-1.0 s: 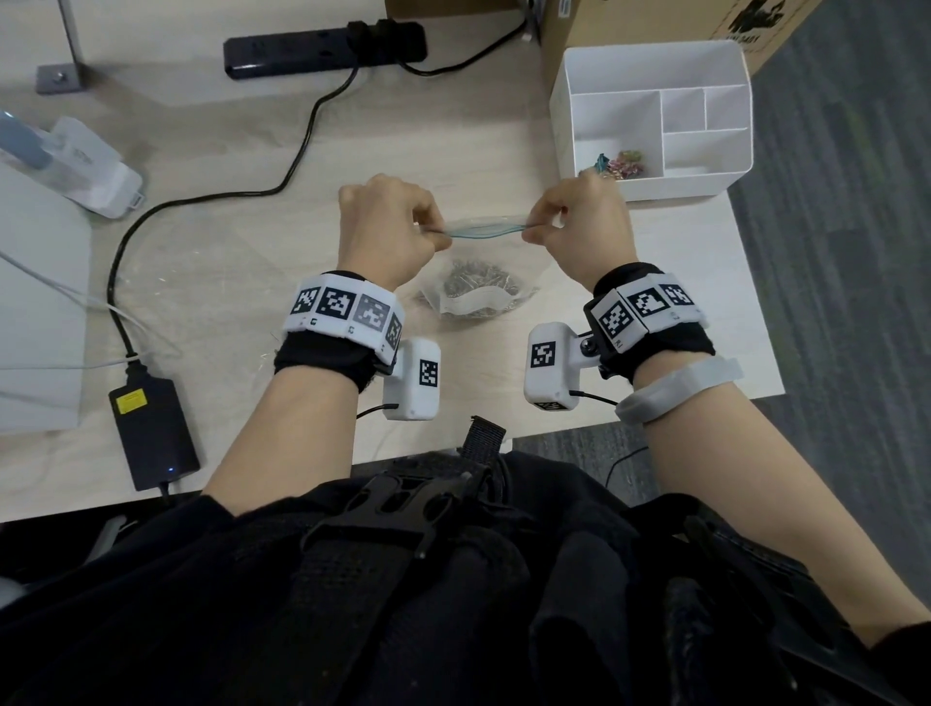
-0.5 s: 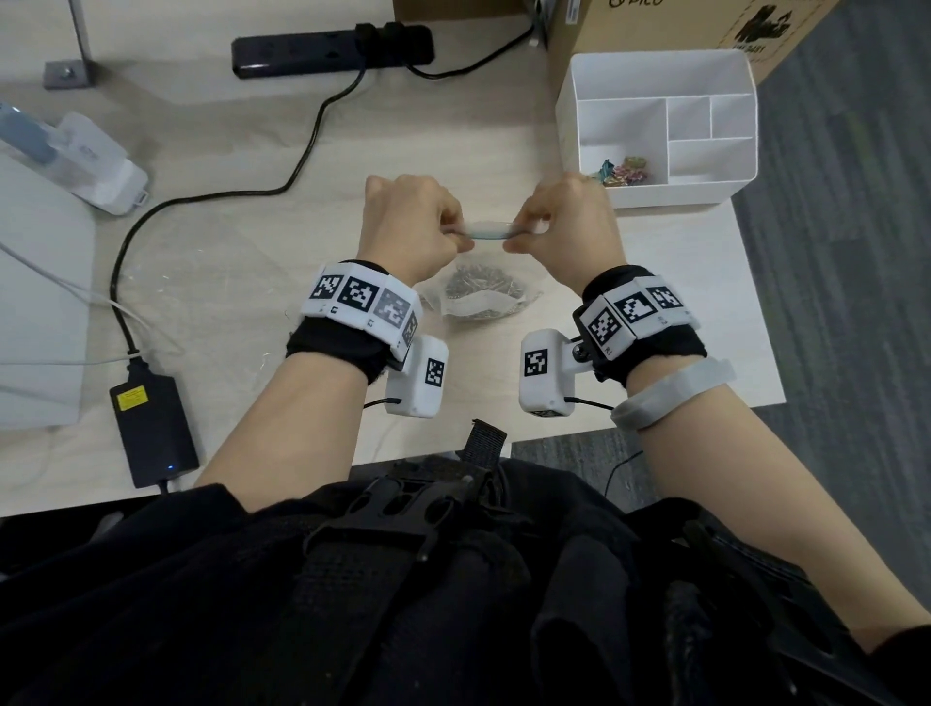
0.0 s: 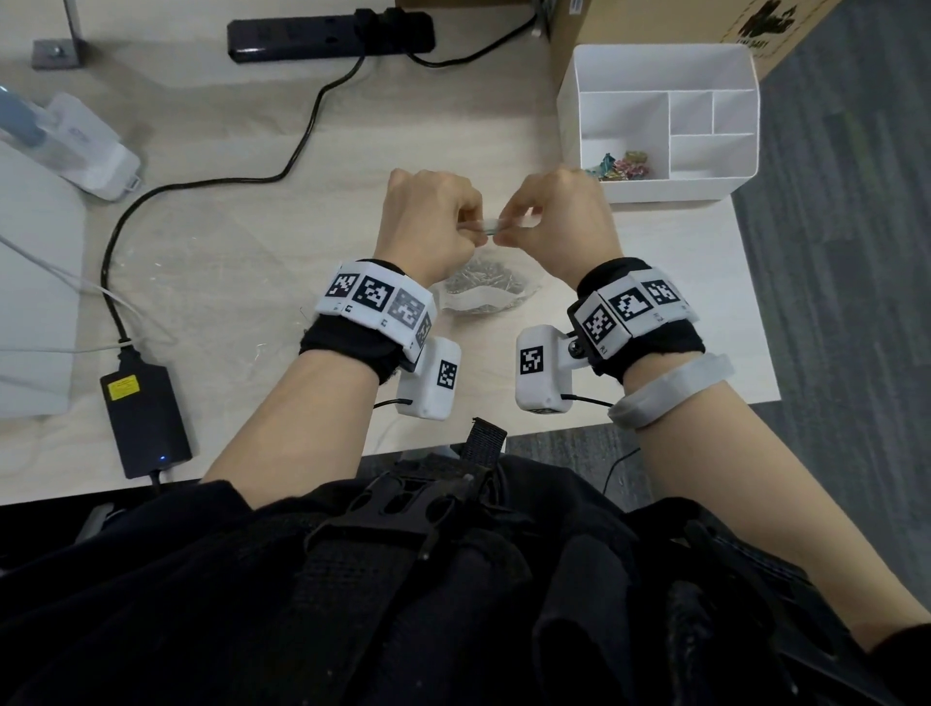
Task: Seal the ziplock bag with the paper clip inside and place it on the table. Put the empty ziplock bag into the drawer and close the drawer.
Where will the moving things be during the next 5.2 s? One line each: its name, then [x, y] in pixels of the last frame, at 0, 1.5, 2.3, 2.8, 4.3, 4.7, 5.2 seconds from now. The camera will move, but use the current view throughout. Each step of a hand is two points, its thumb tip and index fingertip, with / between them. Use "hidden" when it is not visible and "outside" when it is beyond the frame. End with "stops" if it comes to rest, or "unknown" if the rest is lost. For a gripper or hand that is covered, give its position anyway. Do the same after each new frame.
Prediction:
ziplock bag with paper clips: [487, 272] [477, 267] [477, 260] [526, 242] stops
empty clear ziplock bag: [230, 288] [230, 288] [230, 288] hidden [117, 448] [60, 481] [43, 504]
white desk drawer: hidden hidden hidden hidden [125, 481] [125, 481] [106, 494]
left hand: [485, 224]/[478, 224] [451, 237]/[432, 235] [414, 227]/[416, 224] [268, 284]/[241, 256] [126, 541]/[107, 523] [77, 516]/[73, 503] [62, 492]/[82, 487]
right hand: [493, 230]/[499, 222] [536, 234]/[544, 221] [534, 227]/[540, 206] [296, 224]/[298, 227] [192, 453]/[175, 454] [134, 473]/[123, 473] [122, 485]/[99, 494]

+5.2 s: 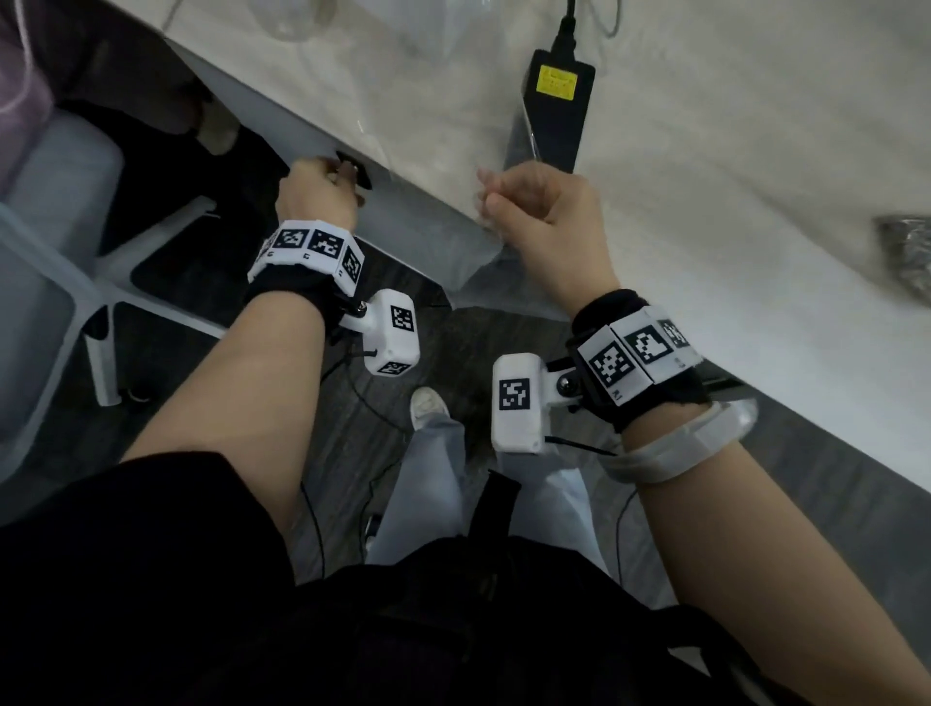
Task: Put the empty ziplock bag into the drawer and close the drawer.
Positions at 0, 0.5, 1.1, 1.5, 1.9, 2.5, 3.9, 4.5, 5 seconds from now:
empty clear ziplock bag: [458, 160] [474, 237] [402, 200] [347, 233] [324, 248] [331, 262] [363, 291] hidden hidden
white desk drawer: [349, 197] [306, 235] [290, 279] [290, 279] [290, 279] [290, 279] [293, 276] [349, 190] [378, 189]
left hand: [346, 160]/[351, 171] [277, 293]/[297, 310] [334, 241]/[332, 239] [256, 259]/[259, 259] [258, 284]/[255, 292] [284, 230]/[311, 229] [270, 306]/[243, 320] [387, 224]/[387, 215] [430, 224]/[425, 210]
right hand: [488, 204]/[485, 197] [487, 226]/[485, 232] [431, 230]/[406, 225] [426, 292]/[427, 284] [417, 298]/[418, 300] [429, 268]/[435, 276] [521, 232]/[514, 218] [583, 224]/[592, 181] [591, 238]/[590, 183]

